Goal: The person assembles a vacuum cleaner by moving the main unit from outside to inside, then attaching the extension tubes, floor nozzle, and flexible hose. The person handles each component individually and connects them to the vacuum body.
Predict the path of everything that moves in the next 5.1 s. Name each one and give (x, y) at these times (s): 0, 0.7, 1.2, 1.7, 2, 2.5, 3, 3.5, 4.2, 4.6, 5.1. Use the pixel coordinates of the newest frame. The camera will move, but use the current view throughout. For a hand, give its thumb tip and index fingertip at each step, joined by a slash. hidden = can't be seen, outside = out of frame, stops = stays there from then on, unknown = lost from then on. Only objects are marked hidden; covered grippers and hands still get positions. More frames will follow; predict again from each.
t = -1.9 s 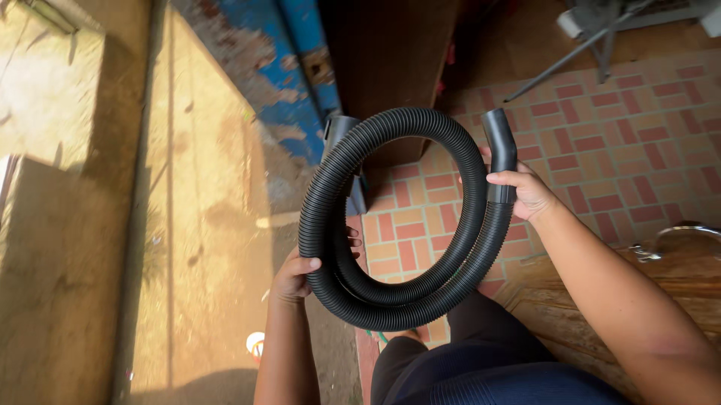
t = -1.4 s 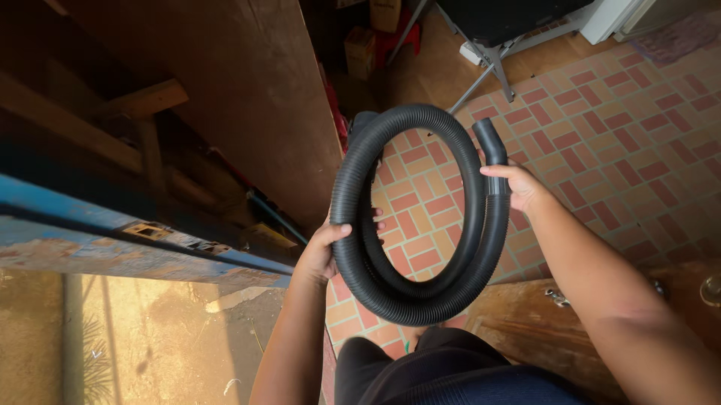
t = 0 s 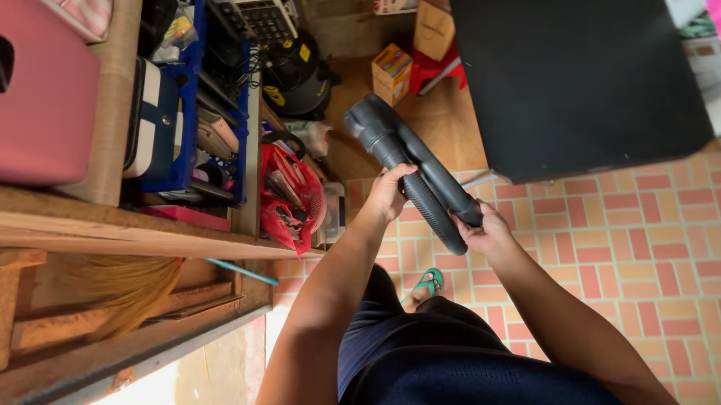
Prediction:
black ribbed flexible vacuum hose: (419, 180) (402, 99) (379, 73) (385, 96) (391, 104) (367, 126) (379, 115) (380, 115) (379, 112) stops
left hand: (413, 166)/(410, 161) (402, 65)/(402, 67) (377, 47)/(378, 52) (365, 74)/(368, 73) (368, 91)/(372, 92) (326, 85)/(313, 68) (321, 91)/(309, 65) (301, 64)/(288, 50) (266, 46)/(262, 33) stops
right hand: (481, 200)/(468, 203) (415, 104)/(433, 96) (379, 70)/(389, 67) (353, 63)/(357, 47) (357, 84)/(356, 70) (346, 84)/(346, 71) (342, 82)/(342, 68) (340, 81)/(341, 68) (338, 77)/(340, 69) (336, 78)/(337, 68) (334, 82)/(337, 80)

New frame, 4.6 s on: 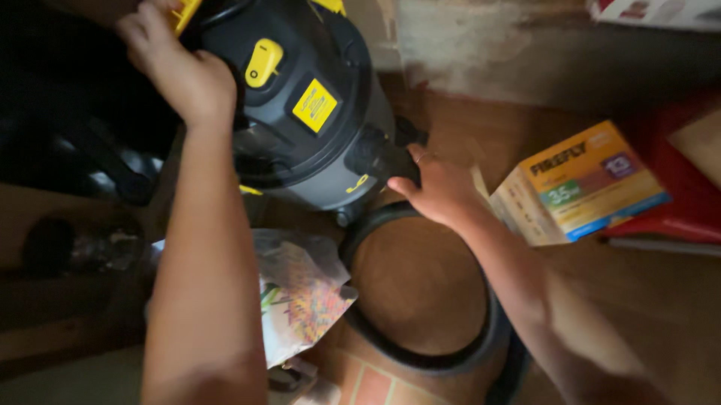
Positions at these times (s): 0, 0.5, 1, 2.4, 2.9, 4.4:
black ribbed flexible vacuum hose: (484, 340) (490, 335) (490, 338) (509, 327) (504, 311) hidden
left hand: (194, 63)/(180, 17) (196, 63)/(172, 6) (199, 68)/(176, 4) (509, 244)/(493, 227) (511, 265)/(498, 235) (593, 255)/(536, 147)
right hand: (394, 185)/(412, 149) (383, 198)/(397, 182) (390, 192)/(406, 164) (499, 301)/(501, 278) outside unknown

